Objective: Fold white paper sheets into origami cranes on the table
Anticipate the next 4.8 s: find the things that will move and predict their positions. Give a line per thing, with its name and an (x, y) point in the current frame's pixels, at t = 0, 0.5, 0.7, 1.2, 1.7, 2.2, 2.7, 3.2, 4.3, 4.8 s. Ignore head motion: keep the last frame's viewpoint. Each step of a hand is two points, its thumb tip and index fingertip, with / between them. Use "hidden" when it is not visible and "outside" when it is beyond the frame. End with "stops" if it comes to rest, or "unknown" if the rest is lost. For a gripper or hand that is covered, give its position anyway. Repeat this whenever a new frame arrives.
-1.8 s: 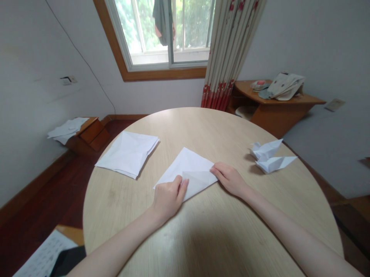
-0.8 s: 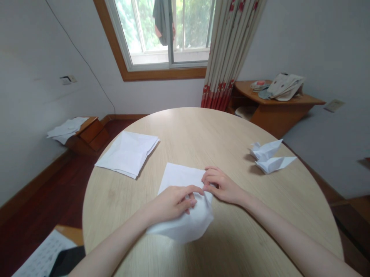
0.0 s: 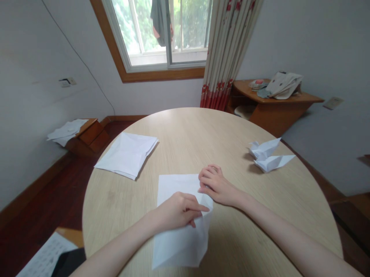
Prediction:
white square paper sheet: (182, 215) (184, 223) (184, 224) (182, 221) (183, 220) (185, 229) stops
left hand: (199, 212)/(211, 215) (194, 213)/(211, 215) (200, 202)/(205, 212) (203, 205)/(201, 202) (198, 199)/(204, 200) (200, 209)/(208, 208) (201, 210)/(210, 206) (200, 211)/(208, 206) stops
right hand: (198, 189)/(203, 190) (197, 192)/(201, 193) (196, 190)/(201, 192) (202, 183)/(205, 186) (202, 181)/(206, 184) (201, 187)/(204, 190) (201, 187)/(205, 190) (201, 187)/(203, 187) (208, 175)/(211, 177) (207, 179)/(213, 187)

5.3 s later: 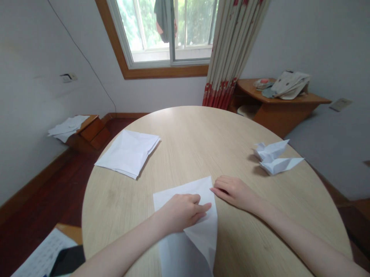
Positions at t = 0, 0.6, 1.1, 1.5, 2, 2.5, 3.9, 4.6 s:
left hand: (204, 213)/(209, 209) (204, 213)/(208, 210) (204, 214)/(210, 210) (204, 214)/(210, 210) (204, 214)/(208, 211) (205, 213)/(208, 210) (201, 205)/(203, 205) (199, 206)/(198, 202)
right hand: (211, 188)/(219, 196) (217, 210)/(232, 218) (218, 212)/(234, 214) (217, 207)/(231, 216) (214, 186)/(227, 197) (212, 175)/(220, 185) (208, 192)/(204, 190) (209, 195)/(210, 194)

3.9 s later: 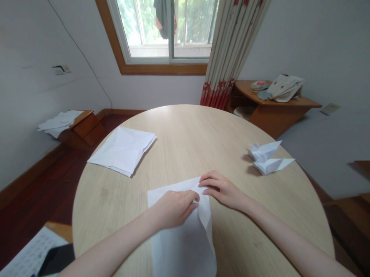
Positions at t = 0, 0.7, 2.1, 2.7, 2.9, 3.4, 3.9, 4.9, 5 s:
white square paper sheet: (182, 225) (181, 221) (181, 195) (180, 179) (182, 174) (188, 170) (192, 171) (194, 174) (194, 174)
left hand: (195, 203)/(197, 203) (193, 204)/(192, 200) (204, 217)/(206, 199) (196, 199)/(193, 194) (193, 195)/(191, 191) (187, 188)/(184, 185) (184, 185)/(181, 178) (179, 185)/(186, 177) (184, 189)/(189, 180)
right hand: (202, 190)/(199, 188) (203, 193)/(204, 193) (214, 183)/(194, 179) (210, 183)/(198, 180) (211, 184)/(199, 181) (212, 187)/(201, 185) (211, 196)/(197, 194) (205, 193)/(195, 179) (205, 192)/(195, 178)

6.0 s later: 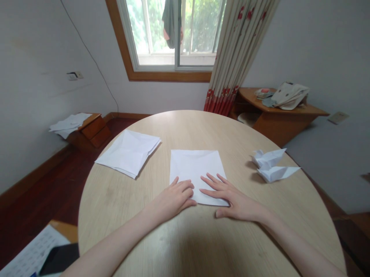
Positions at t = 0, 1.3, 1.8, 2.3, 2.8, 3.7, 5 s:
white square paper sheet: (198, 175) (205, 172) (206, 173) (205, 174) (204, 176) (203, 180) (199, 185)
left hand: (196, 204)/(191, 199) (190, 189)/(184, 192) (191, 192)/(188, 196) (191, 195)/(186, 196) (191, 197)/(186, 199) (196, 201)/(192, 205) (196, 233)/(188, 215)
right hand: (212, 217)/(199, 190) (219, 181)/(220, 189) (222, 173)/(228, 185) (220, 173)/(227, 185) (221, 172)/(227, 180) (205, 188)/(205, 189) (206, 194)/(205, 197)

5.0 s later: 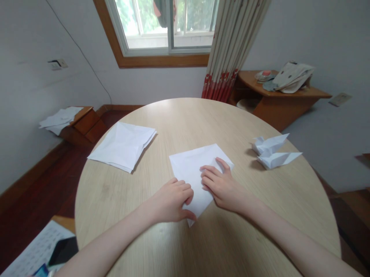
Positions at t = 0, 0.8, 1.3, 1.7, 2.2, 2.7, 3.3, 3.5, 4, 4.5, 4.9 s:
white square paper sheet: (198, 175) (196, 175) (195, 173) (193, 173) (188, 170) (185, 170) (181, 169) stops
left hand: (195, 221)/(187, 205) (197, 224)/(198, 197) (200, 223)/(200, 194) (202, 222)/(200, 192) (203, 218)/(195, 190) (198, 200)/(192, 192) (196, 196)/(196, 181) (192, 191)/(196, 182) (191, 189)/(196, 181) stops
right hand: (205, 184)/(205, 187) (203, 184)/(200, 185) (203, 182)/(195, 178) (203, 180)/(193, 167) (207, 177)/(198, 162) (206, 176)/(206, 170) (204, 177)/(211, 183) (205, 179)/(210, 185) (206, 190)/(211, 198) (207, 203)/(213, 212) (208, 213)/(213, 221)

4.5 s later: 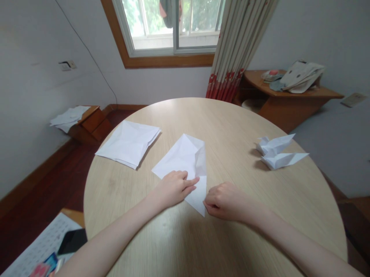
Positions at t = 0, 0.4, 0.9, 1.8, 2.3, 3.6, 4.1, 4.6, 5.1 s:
white square paper sheet: (184, 168) (185, 168) (184, 168) (184, 168) (184, 170) (187, 173) (187, 172) (184, 172) (185, 186)
right hand: (209, 201)/(216, 210) (210, 211)/(215, 219) (210, 218)/(216, 225) (207, 214)/(217, 219) (203, 188)/(204, 194) (217, 178)/(205, 179) (215, 182)/(198, 176) (213, 181)/(199, 180) (210, 187)/(213, 187)

